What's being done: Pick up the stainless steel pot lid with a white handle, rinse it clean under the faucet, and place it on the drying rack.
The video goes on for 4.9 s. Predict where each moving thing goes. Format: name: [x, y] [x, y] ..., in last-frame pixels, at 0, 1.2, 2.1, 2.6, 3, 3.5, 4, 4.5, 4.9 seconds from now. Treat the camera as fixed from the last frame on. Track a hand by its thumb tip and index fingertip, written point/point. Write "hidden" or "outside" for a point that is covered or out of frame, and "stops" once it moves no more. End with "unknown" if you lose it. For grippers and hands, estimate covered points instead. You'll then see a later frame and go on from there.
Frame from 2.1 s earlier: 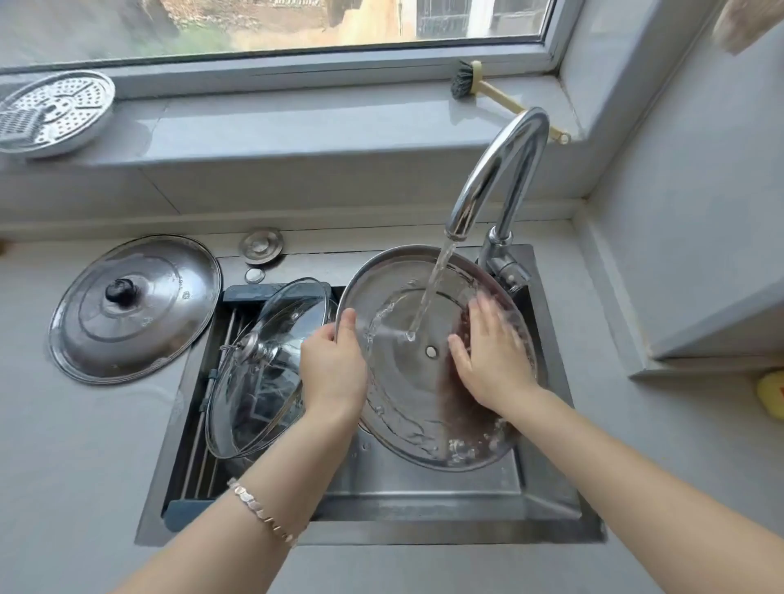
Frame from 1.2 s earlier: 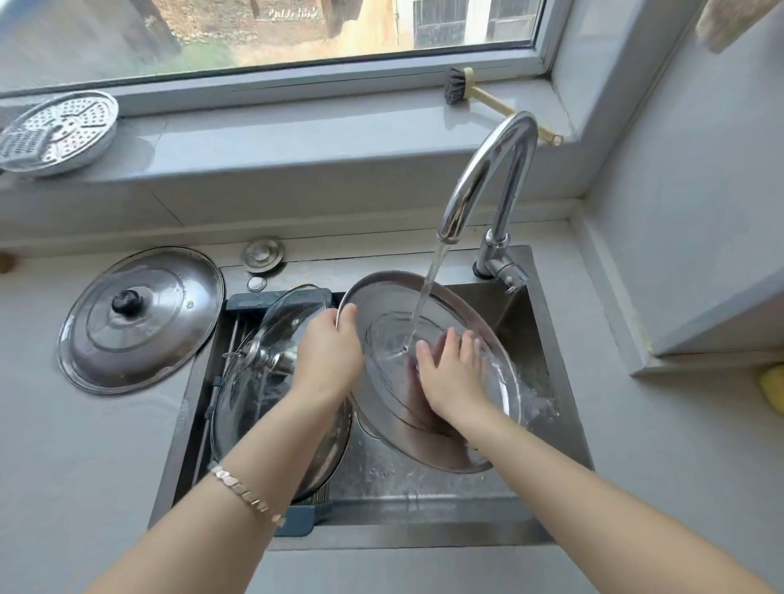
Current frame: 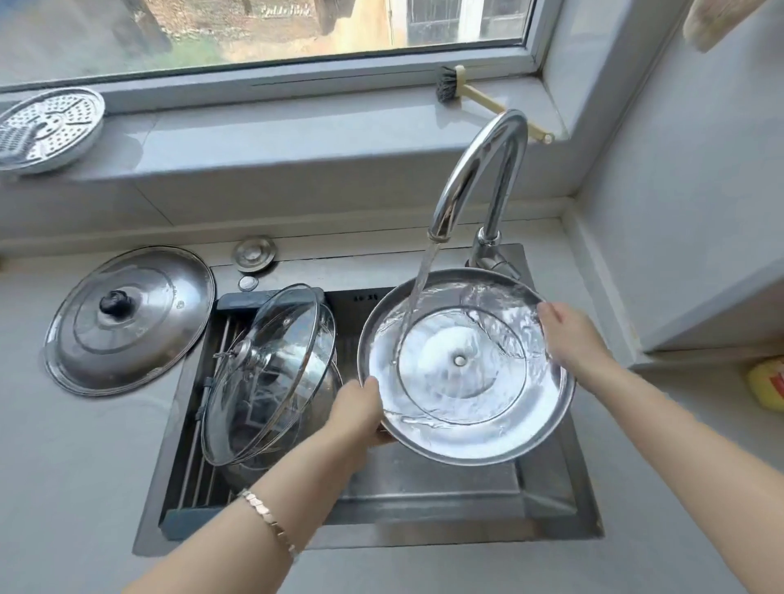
steel pot lid with white knob: [464, 365] [449, 383] [382, 351] [415, 340] [378, 371] [393, 393] [407, 412] [265, 384] [238, 418]
left hand: [369, 382]/[381, 388] [355, 354]/[352, 378] [388, 275]/[359, 293] [432, 299]/[413, 314] [386, 315]/[374, 330] [356, 320]/[357, 358] [249, 400]/[270, 409] [122, 432]/[129, 427] [110, 448]/[114, 437]
right hand: [542, 303]/[544, 332] [520, 329]/[497, 337] [446, 370]/[440, 381] [488, 299]/[480, 280] [430, 339]/[432, 320] [422, 389]/[431, 372] [423, 407]/[436, 397] [187, 399]/[197, 364] [179, 436]/[187, 408]

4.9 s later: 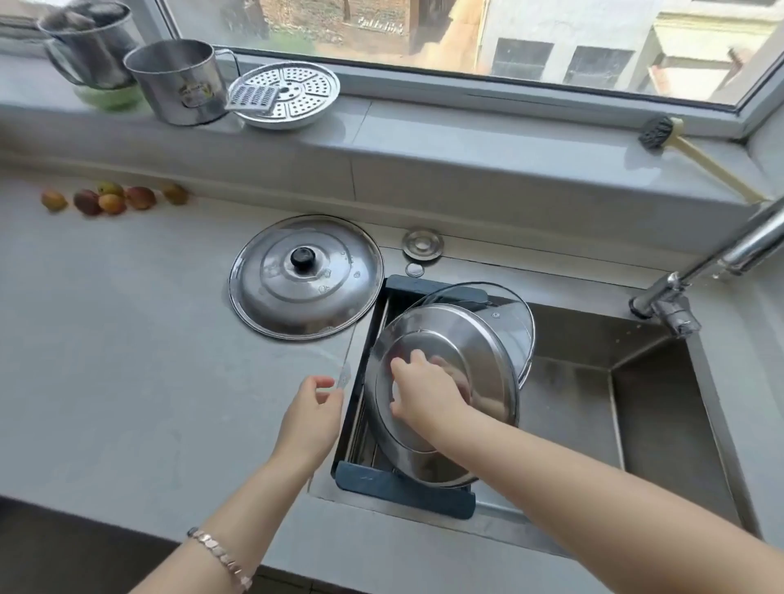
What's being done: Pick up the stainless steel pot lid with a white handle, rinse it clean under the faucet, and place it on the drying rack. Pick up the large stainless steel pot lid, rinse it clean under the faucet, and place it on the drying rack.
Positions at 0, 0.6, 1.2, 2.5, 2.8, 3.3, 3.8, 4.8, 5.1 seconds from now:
large steel pot lid with black knob: [306, 277] [306, 277] [308, 285] [611, 399] [628, 378] [622, 381] [610, 373] [615, 365] [634, 360]
chrome faucet handle: [680, 320] [680, 320] [680, 320] [680, 320] [689, 319] [687, 320] [700, 320] stops
left hand: [336, 388]/[335, 379] [309, 304]/[292, 299] [312, 268]/[304, 255] [542, 299]/[528, 324] [545, 289]/[565, 324] [548, 285]/[559, 323] [533, 283]/[547, 323] [539, 286]/[552, 326] [560, 284]/[581, 324]
right hand: [395, 393]/[397, 371] [404, 267]/[405, 269] [426, 267]/[417, 269] [727, 388]/[714, 412] [681, 308]/[684, 340] [673, 326]/[668, 337] [667, 303]/[659, 314] [657, 307]/[663, 337] [613, 328]/[599, 299]

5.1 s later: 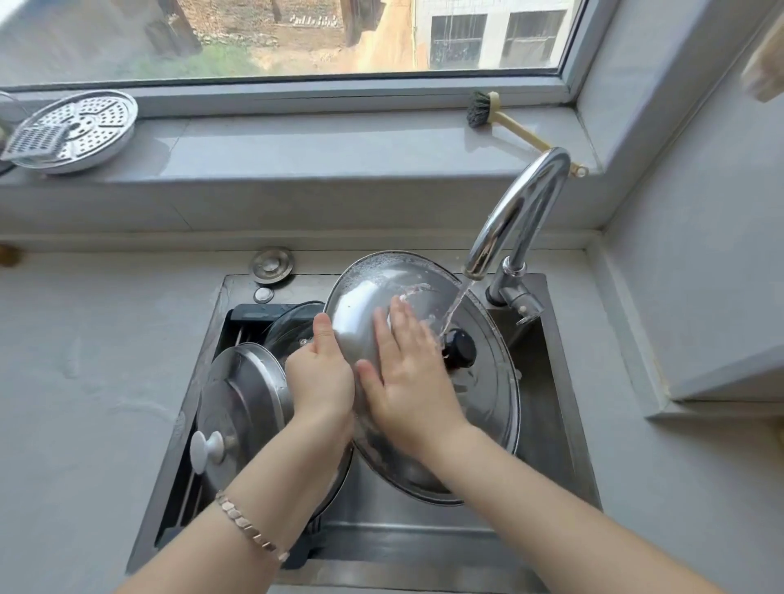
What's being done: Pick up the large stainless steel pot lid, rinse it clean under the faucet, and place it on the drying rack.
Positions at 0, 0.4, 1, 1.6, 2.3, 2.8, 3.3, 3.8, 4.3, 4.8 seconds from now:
large steel pot lid with black knob: [421, 375] [434, 399] [446, 435] [429, 397] [407, 341] [387, 312] [363, 329] [452, 418] [483, 379] [398, 422]
left hand: [315, 310]/[342, 351] [321, 324]/[353, 366] [354, 333]/[360, 389] [353, 326]/[350, 387] [297, 303]/[330, 343] [271, 289]/[306, 333] [243, 314]/[297, 350] [325, 381]/[342, 401] [362, 396]/[394, 411] [341, 343]/[344, 360]
right hand: [361, 354]/[381, 313] [362, 340]/[366, 295] [412, 311]/[421, 310] [467, 296]/[460, 327] [372, 353]/[387, 299] [381, 457]/[366, 405] [460, 347]/[470, 332] [557, 377]/[543, 390] [608, 323]/[593, 352] [418, 418]/[435, 353]

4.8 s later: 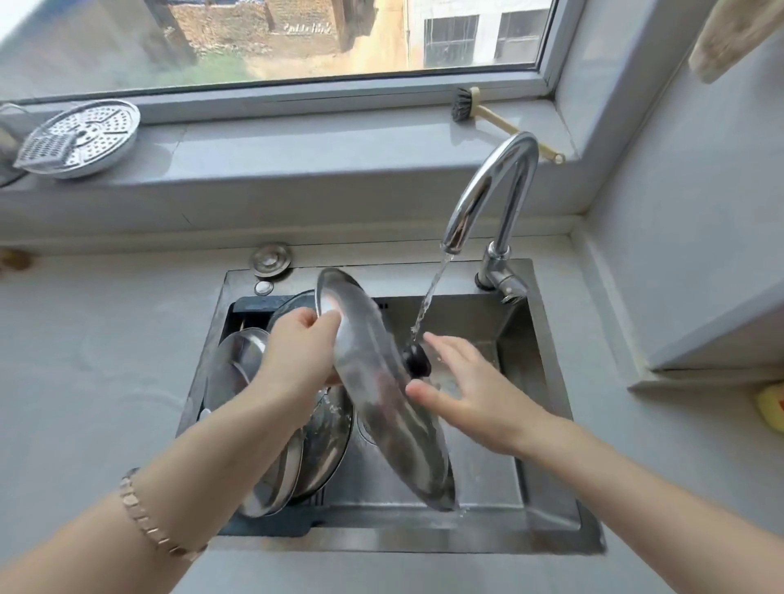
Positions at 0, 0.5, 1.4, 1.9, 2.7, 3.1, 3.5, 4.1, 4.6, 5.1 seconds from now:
large steel pot lid with black knob: [386, 386] [473, 375] [447, 367] [462, 372] [431, 382] [380, 342] [398, 316] [374, 280] [394, 314] [451, 355]
left hand: [333, 316]/[335, 331] [448, 303]/[451, 318] [359, 329]/[371, 339] [365, 324]/[376, 335] [345, 325]/[357, 344] [312, 296]/[320, 330] [331, 287]/[344, 309] [299, 280]/[308, 312] [325, 308]/[332, 333] [348, 341]/[364, 359]
right hand: [403, 380]/[421, 326] [484, 367]/[464, 332] [419, 348]/[443, 304] [376, 360]/[376, 298] [376, 319]/[402, 280] [451, 349]/[479, 323] [352, 327]/[373, 277] [392, 362]/[409, 306] [441, 318]/[476, 286] [341, 346]/[334, 302]

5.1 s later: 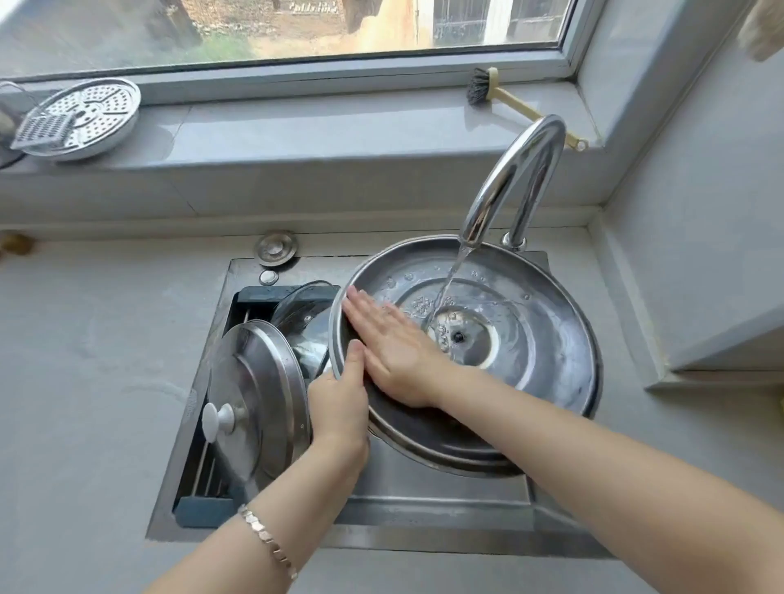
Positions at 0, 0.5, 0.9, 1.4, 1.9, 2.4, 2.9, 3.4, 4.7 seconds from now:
large steel pot lid with black knob: [466, 353] [406, 334] [464, 400] [506, 385] [434, 333] [432, 386] [537, 367] [467, 384] [424, 346]
left hand: [358, 337]/[374, 355] [334, 283]/[325, 329] [359, 373]/[371, 395] [407, 408]/[427, 427] [332, 275]/[329, 299] [375, 304]/[365, 320] [420, 301]/[430, 318] [347, 312]/[377, 335] [409, 262]/[399, 297]
right hand: [350, 342]/[343, 295] [521, 361]/[518, 375] [544, 354]/[542, 367] [588, 313]/[591, 296] [538, 336]/[545, 332] [400, 406]/[399, 357] [577, 318]/[563, 309] [574, 376]/[554, 375] [488, 293]/[489, 278]

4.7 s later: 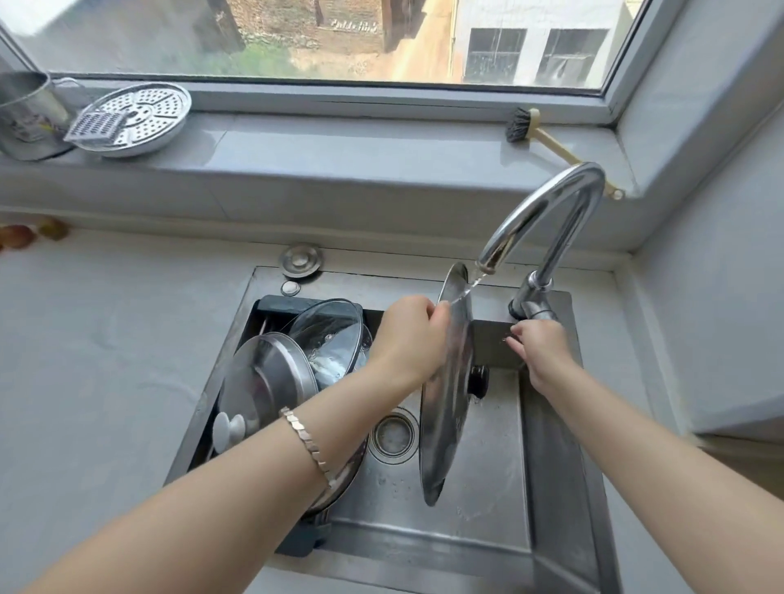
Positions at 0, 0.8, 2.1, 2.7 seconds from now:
large steel pot lid with black knob: [448, 383] [431, 382] [267, 360] [281, 374]
left hand: [441, 297]/[429, 331] [289, 361]/[300, 374] [120, 394]/[136, 380] [148, 375]/[165, 365]
right hand: [511, 330]/[513, 315] [444, 372]/[441, 361] [216, 330]/[237, 309] [248, 346]/[262, 338]

